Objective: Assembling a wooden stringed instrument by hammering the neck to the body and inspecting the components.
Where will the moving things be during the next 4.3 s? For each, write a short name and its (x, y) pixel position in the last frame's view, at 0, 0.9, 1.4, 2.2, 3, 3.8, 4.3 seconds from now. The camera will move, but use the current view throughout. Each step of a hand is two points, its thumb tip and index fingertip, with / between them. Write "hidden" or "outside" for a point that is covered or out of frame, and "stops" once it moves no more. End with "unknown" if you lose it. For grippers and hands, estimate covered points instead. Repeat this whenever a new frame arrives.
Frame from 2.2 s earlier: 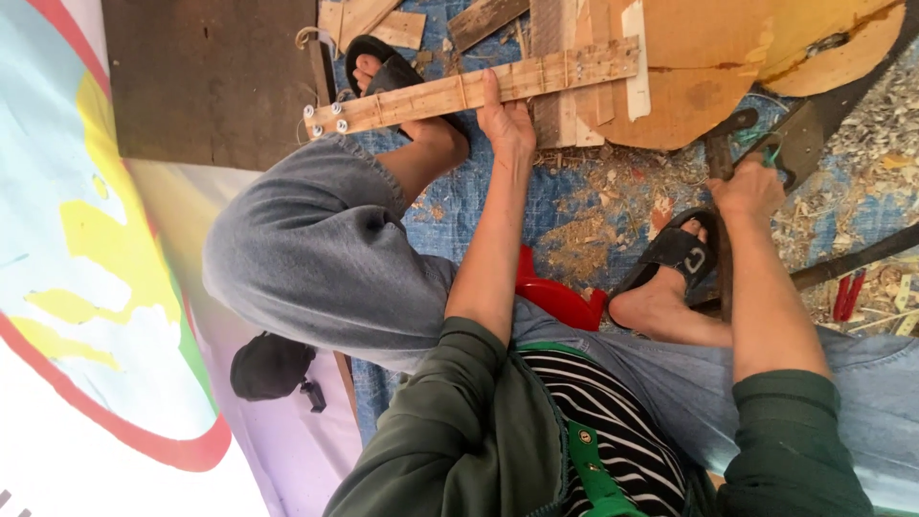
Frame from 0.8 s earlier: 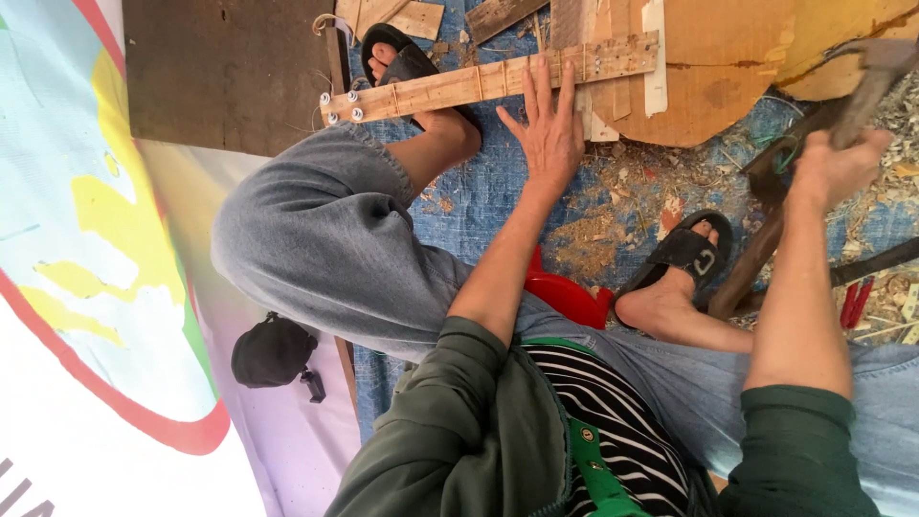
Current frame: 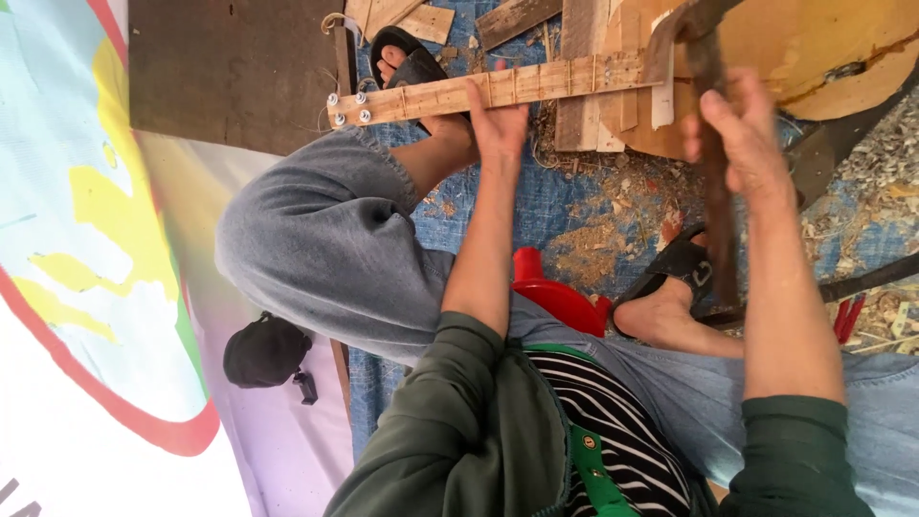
wooden instrument neck with round back panel: (563, 79) (573, 68) (575, 71) (578, 73) (583, 85) (567, 83) (571, 68)
claw hammer: (714, 122) (702, 101) (711, 107) (751, 125) (780, 243) (830, 189) (830, 189)
cracked round wooden panel: (847, 65) (847, 65) (847, 65) (847, 65) (847, 65) (868, 37) (906, 29)
left hand: (471, 79)/(487, 68) (525, 41)/(513, 41) (525, 45)/(514, 43) (515, 46)/(506, 45) (482, 70)/(498, 65) (451, 77)/(497, 60) (488, 72)/(489, 83)
right hand: (698, 97)/(715, 83) (690, 83)/(681, 107) (684, 88)/(685, 124) (752, 67)/(737, 94) (849, 178)/(871, 189) (896, 63)/(878, 58) outside

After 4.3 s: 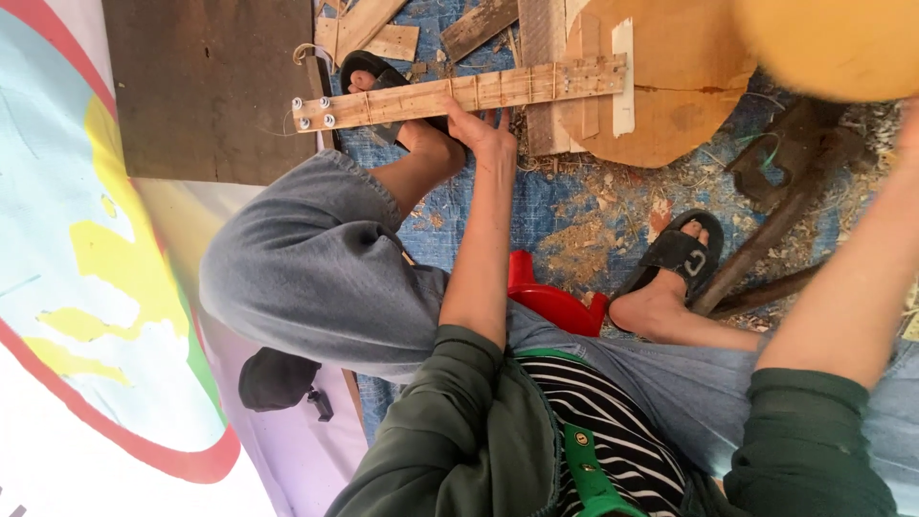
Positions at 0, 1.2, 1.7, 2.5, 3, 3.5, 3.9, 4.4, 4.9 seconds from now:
cracked round wooden panel: (836, 32) (669, 62) (669, 64) (671, 55) (671, 51) (671, 50) (674, 52) (669, 58) (668, 57)
left hand: (445, 99)/(451, 106) (503, 88)/(502, 113) (524, 90)/(515, 99) (569, 86)/(563, 92) (566, 84)/(570, 95) (566, 84)/(573, 108) (566, 84)/(567, 118) (560, 82)/(555, 118) (560, 83)/(556, 118)
right hand: outside (754, 78)/(759, 58) (693, 96)/(695, 104) (746, 77)/(779, 52) (758, 73)/(782, 53) (772, 67)/(753, 57) (772, 68)/(756, 57) (762, 72)/(757, 66) (750, 59)/(758, 61)

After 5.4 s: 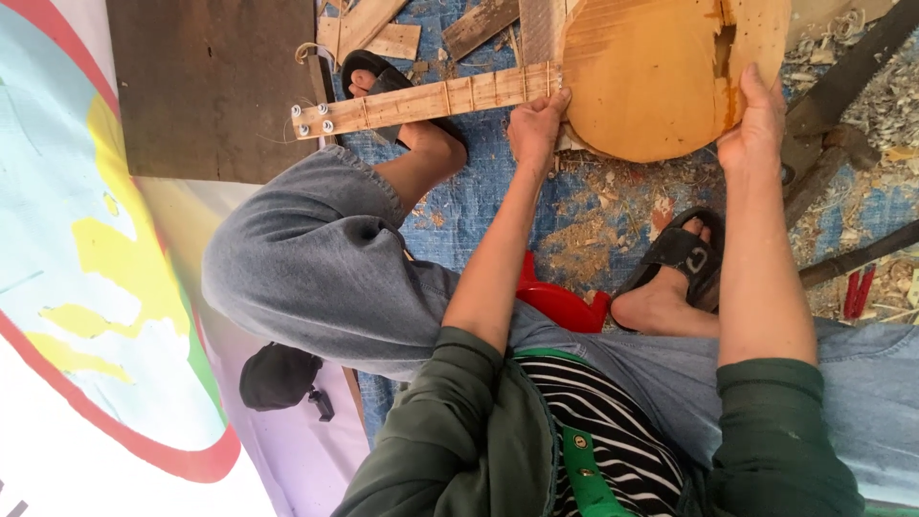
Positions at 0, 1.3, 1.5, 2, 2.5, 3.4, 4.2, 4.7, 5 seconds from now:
wooden instrument neck with round back panel: (523, 83) (519, 81) (520, 81) (520, 84) (519, 82) (515, 86) (518, 86) (515, 85) (501, 78)
left hand: (567, 87)/(556, 117) (566, 87)/(565, 111) (564, 86)/(558, 114) (565, 88)/(558, 116) (564, 87)/(566, 110) (563, 79)/(547, 68) (564, 78)/(551, 67) (566, 68)/(550, 65) outside
right hand: (746, 62)/(772, 63) (743, 68)/(770, 72) (745, 67)/(765, 65) (743, 66)/(759, 66) (733, 70)/(758, 58) (732, 73)/(778, 73) (743, 68)/(778, 61) (756, 61)/(765, 68) (779, 63)/(738, 50)

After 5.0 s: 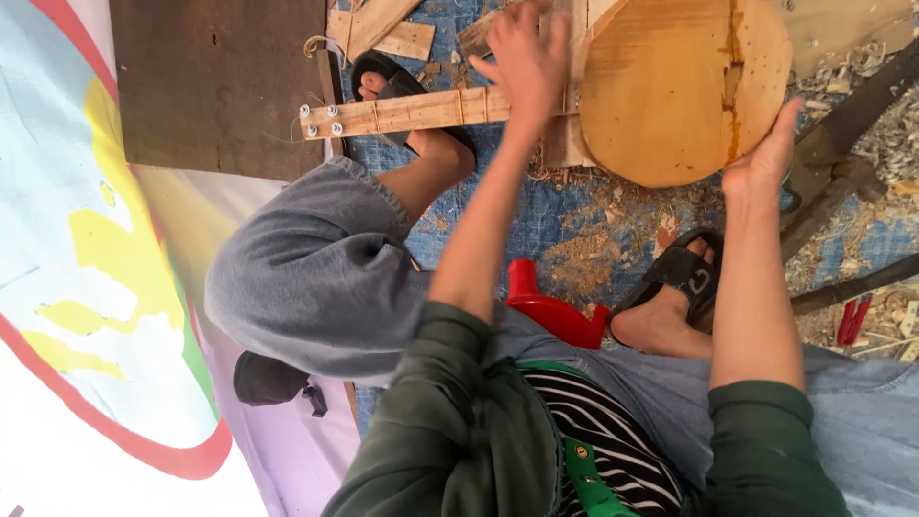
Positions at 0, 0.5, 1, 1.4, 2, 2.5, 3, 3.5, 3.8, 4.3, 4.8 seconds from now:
cracked round wooden panel: (685, 86) (678, 77) (667, 77) (662, 77) (662, 77) (662, 77) (668, 86) stops
long weathered wooden plank: (481, 34) outside outside outside outside (804, 115) (838, 141) (789, 154) (783, 158) (758, 169) (732, 181)
left hand: (558, 15)/(542, 5) (502, 54)/(495, 0) (456, 9)/outside outside outside outside (584, 74)/(566, 80) stops
right hand: (802, 99)/(761, 80) (797, 119)/(766, 113) (761, 119)/(752, 112) (783, 113)/(777, 102) (811, 74)/(903, 40) (754, 100)/(832, 49) (824, 135)/(844, 129) (760, 162)/(782, 165) (751, 163)/(779, 168) (757, 159)/(759, 168) (758, 148)/(741, 170)

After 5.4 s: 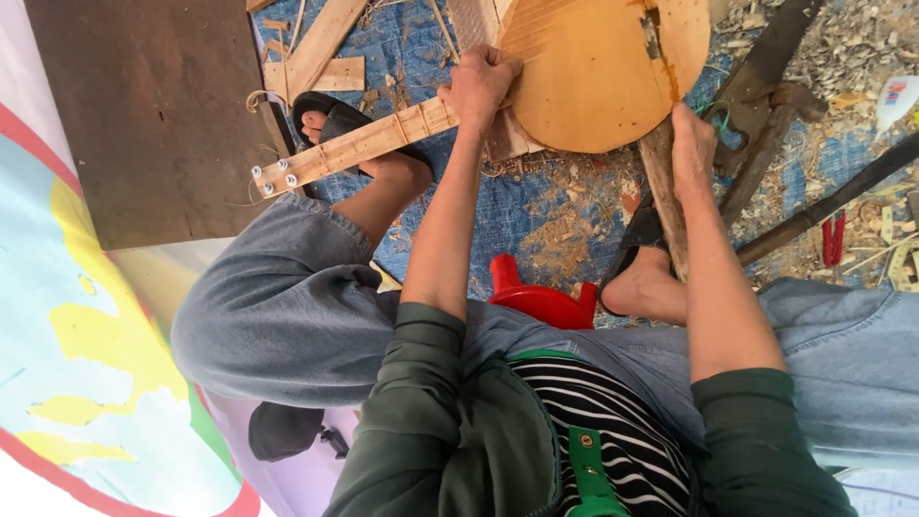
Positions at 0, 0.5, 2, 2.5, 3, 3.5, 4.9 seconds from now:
left hand: (513, 66)/(498, 75) (513, 64)/(498, 73) (512, 56)/(498, 75) (493, 64)/outside (589, 71)/(568, 17) (578, 81)/(571, 28) (503, 135)/(499, 86)
right hand: (678, 108)/(689, 132) (672, 92)/(683, 133) (657, 96)/(675, 129) (654, 96)/(668, 128) (652, 99)/(668, 130) (649, 99)/(667, 129) (651, 98)/(665, 124)

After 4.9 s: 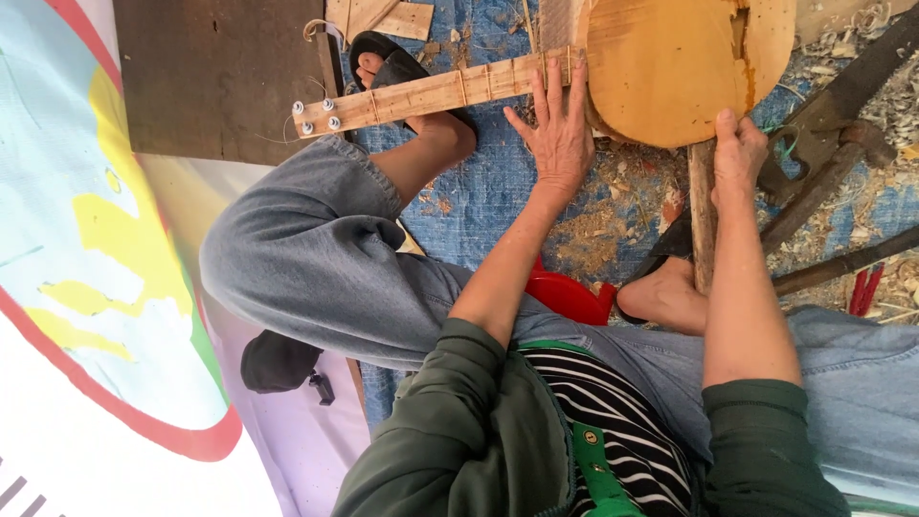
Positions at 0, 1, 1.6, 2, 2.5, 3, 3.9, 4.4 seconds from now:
left hand: (567, 119)/(579, 66) (564, 115)/(563, 64) (566, 117)/(576, 63) (564, 116)/(578, 60) (560, 113)/(573, 56) (484, 103)/(482, 103) (466, 99)/(462, 108) (482, 90)/(472, 111)

